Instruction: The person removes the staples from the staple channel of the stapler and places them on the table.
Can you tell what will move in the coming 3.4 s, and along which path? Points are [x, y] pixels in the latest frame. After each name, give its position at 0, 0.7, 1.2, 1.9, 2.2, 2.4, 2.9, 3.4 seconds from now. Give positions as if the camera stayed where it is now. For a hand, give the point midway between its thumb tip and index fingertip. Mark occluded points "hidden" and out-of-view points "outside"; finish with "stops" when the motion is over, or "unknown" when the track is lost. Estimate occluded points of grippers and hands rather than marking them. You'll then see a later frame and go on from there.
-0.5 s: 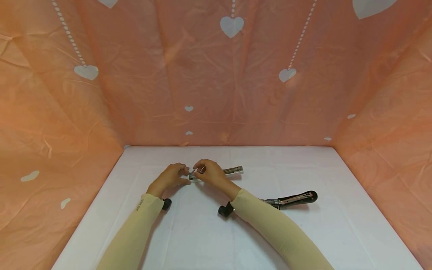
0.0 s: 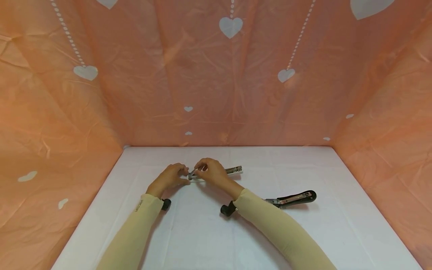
small silver strip of staples: [193, 173] [197, 177] [197, 183] [196, 187] [197, 187] stops
right hand: [192, 171] [195, 175] [196, 180] [195, 185] [195, 186] [196, 186] [199, 188] [201, 188]

